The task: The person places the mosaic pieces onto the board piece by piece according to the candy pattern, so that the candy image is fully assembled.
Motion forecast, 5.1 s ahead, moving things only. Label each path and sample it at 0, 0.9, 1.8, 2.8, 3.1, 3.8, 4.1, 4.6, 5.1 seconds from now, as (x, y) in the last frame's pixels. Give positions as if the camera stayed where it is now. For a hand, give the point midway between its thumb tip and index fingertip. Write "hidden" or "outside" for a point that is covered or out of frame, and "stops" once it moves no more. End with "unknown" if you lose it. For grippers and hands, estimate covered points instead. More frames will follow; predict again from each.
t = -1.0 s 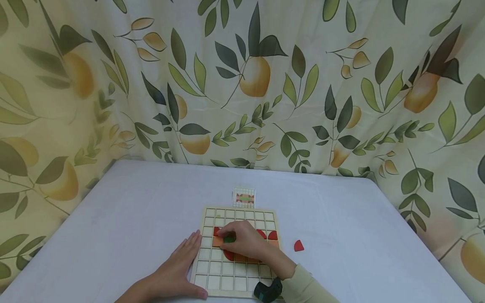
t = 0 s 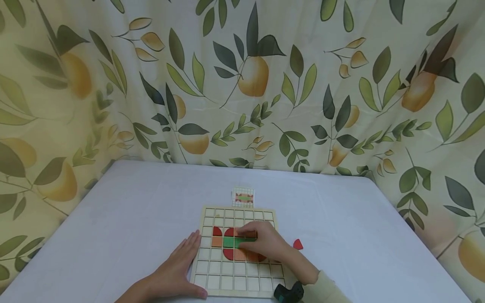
red quarter-circle mosaic tile: (298, 245) (297, 245) (300, 246) (304, 249) (306, 250) (306, 254) (305, 255) (292, 251) (273, 248)
right hand: (244, 238) (300, 239) (304, 246) (307, 247) (309, 247) (311, 253) (310, 254) (297, 249) (277, 245)

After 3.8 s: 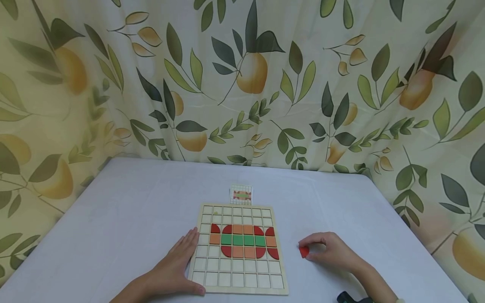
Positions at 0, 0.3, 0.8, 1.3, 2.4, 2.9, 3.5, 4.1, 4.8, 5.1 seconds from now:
red quarter-circle mosaic tile: (304, 251) (303, 252) (289, 248) (271, 245) (233, 248) (220, 250) (218, 251) (215, 251) stops
right hand: (308, 250) (307, 251) (295, 246) (274, 242) (238, 247) (226, 248) (224, 250) (221, 249) stops

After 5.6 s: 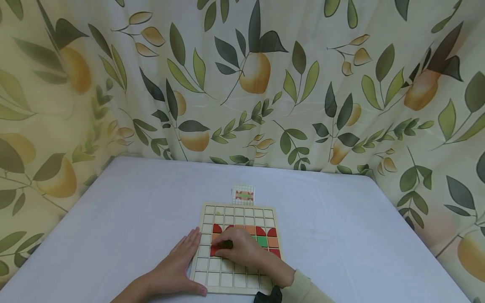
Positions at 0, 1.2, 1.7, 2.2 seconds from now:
left hand: (214, 257) (214, 259) (215, 258) (213, 235)
right hand: (221, 249) (282, 261) (286, 267) (290, 247)

